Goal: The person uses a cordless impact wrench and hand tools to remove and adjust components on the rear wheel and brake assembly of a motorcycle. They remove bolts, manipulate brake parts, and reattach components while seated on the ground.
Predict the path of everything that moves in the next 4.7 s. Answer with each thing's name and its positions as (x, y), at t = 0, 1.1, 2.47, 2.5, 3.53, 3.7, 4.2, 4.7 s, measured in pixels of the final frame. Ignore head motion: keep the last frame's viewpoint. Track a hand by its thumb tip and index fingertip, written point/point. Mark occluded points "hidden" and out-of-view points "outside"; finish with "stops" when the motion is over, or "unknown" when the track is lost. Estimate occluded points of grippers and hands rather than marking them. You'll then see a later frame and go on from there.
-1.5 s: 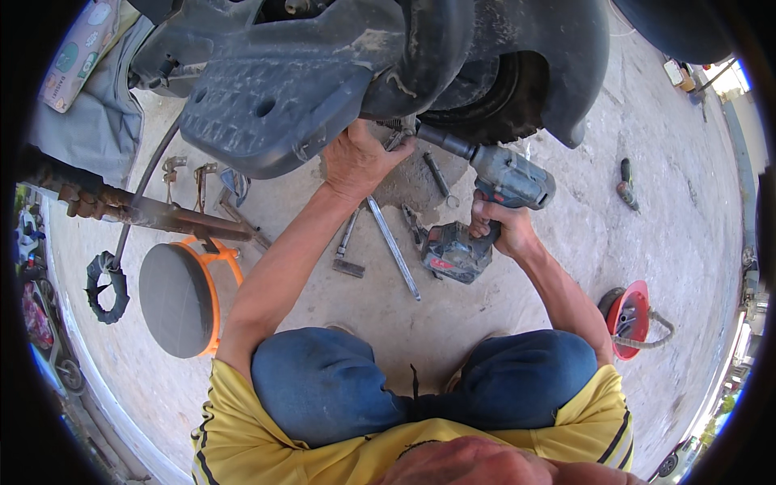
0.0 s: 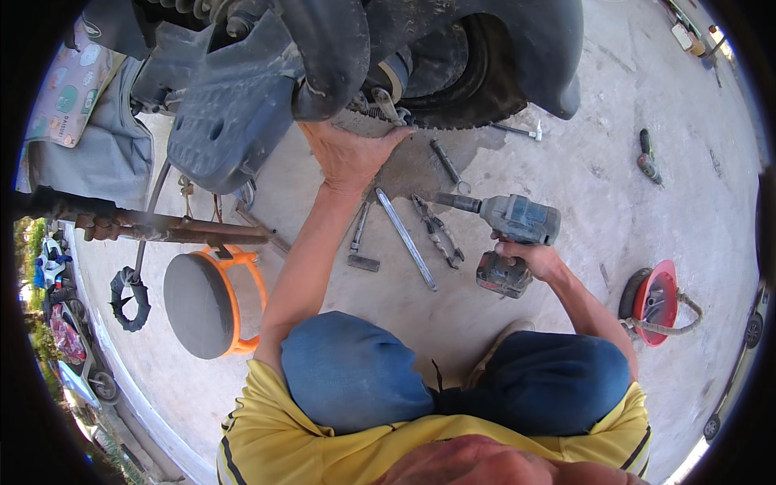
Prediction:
cordless impact wrench: (515, 233) (510, 171) (502, 174) (502, 174) (500, 174) (499, 174) (502, 173) (478, 246)
short dark socket: (451, 200) (421, 123) (418, 122) (418, 122) (414, 122) (414, 122) (413, 120) (445, 201)
left hand: (410, 130)/(320, 89) (391, 131)/(331, 85) (388, 130)/(329, 83) (388, 130)/(328, 83) (389, 128)/(322, 83) (387, 127)/(321, 83) (384, 124)/(325, 80) (373, 131)/(338, 104)
right hand: (499, 249)/(496, 234) (484, 189)/(481, 170) (475, 191)/(472, 177) (475, 191)/(472, 177) (469, 189)/(475, 184) (469, 190)/(475, 187) (473, 187)/(468, 172) (482, 260)/(478, 234)

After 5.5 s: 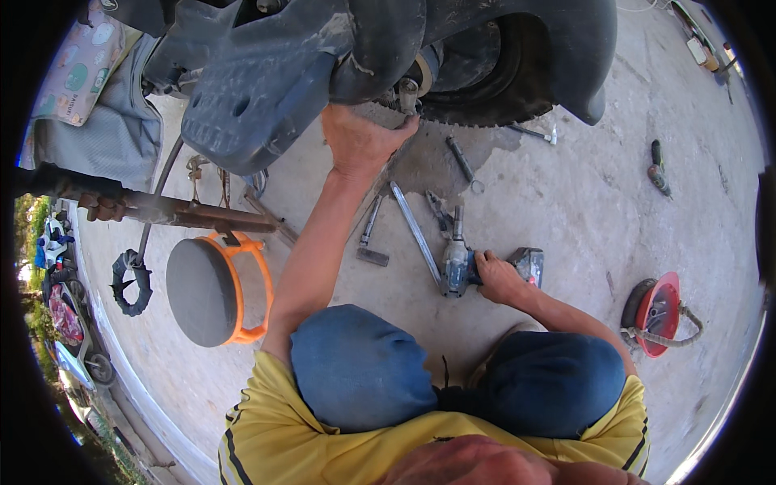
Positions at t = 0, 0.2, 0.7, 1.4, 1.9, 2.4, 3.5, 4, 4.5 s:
left hand: (411, 120)/(337, 67) (408, 119)/(335, 68) (383, 184)/(368, 161) (355, 138)/(348, 122) (337, 93)/(330, 72) (353, 80)/(334, 57) (361, 82)/(327, 50) (358, 84)/(330, 55) (367, 85)/(335, 52)
right hand: (486, 284)/(479, 258) (480, 286)/(478, 257) (472, 116)/(479, 105) (536, 89)/(567, 60) (475, 181)/(478, 167) (403, 16)/(414, 33) (435, 3)/outside (419, 16)/(399, 18) (410, 27)/(412, 14)

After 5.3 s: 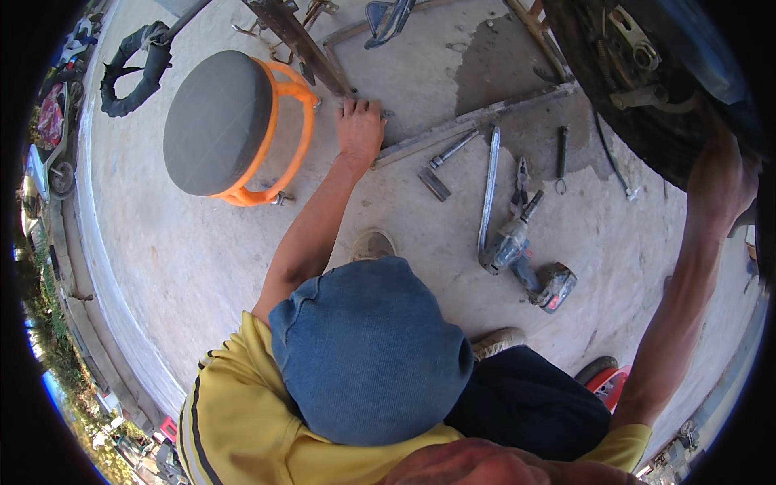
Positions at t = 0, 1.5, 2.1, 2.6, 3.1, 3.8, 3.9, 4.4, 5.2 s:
left hand: (380, 120)/(379, 109) (405, 102)/(411, 103) (589, 5)/(588, 3) (608, 14)/(612, 1) (630, 10)/(631, 1) outside outside (630, 8)/outside (632, 3)/outside

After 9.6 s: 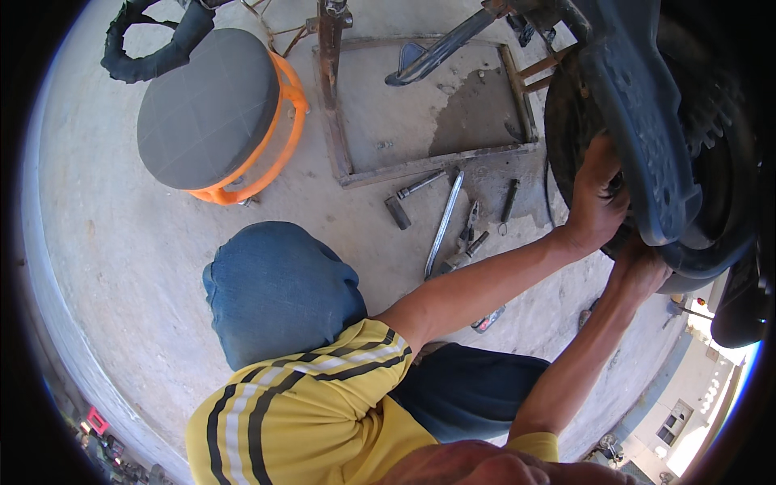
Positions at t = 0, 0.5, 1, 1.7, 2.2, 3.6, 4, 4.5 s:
left hand: (639, 180)/(642, 156) (642, 179)/(633, 143) (640, 183)/(624, 139) (432, 106)/(435, 96) (461, 88)/(463, 83) (630, 170)/(629, 163) (630, 168)/(632, 155) (629, 170)/(635, 155)
right hand: (677, 229)/(675, 209) (667, 224)/(671, 208) (664, 218)/(676, 206) (658, 234)/(662, 214) (662, 203)/(666, 197) (668, 209)/(663, 206) (663, 201)/(659, 199) (663, 201)/(656, 201)

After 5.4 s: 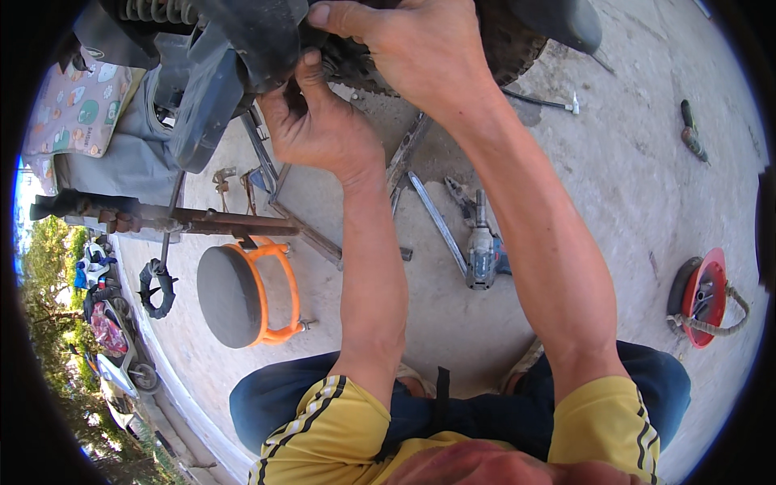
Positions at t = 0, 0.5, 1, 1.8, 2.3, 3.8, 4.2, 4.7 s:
cordless impact wrench: (485, 257) (485, 257) (485, 257) (485, 257) (485, 257) (522, 251) (496, 235) (479, 253)
long socket extension: (395, 201) (395, 201) (395, 201) (395, 201) (395, 201) (394, 202) (376, 180) (315, 217)
left hand: (307, 55)/(299, 56) (307, 56)/(292, 45) (297, 57)/(276, 55) (296, 62)/(270, 61) (302, 55)/(282, 54) (399, 210)/(394, 206) (375, 166)/(389, 165) (304, 206)/(317, 200)
right hand: (316, 11)/(326, 19) (316, 13)/(317, 16) outside/(350, 12) (367, 52)/(367, 45) (453, 151)/(456, 148) (507, 276)/(508, 255) (472, 271)/(466, 246) (457, 286)/(435, 246)

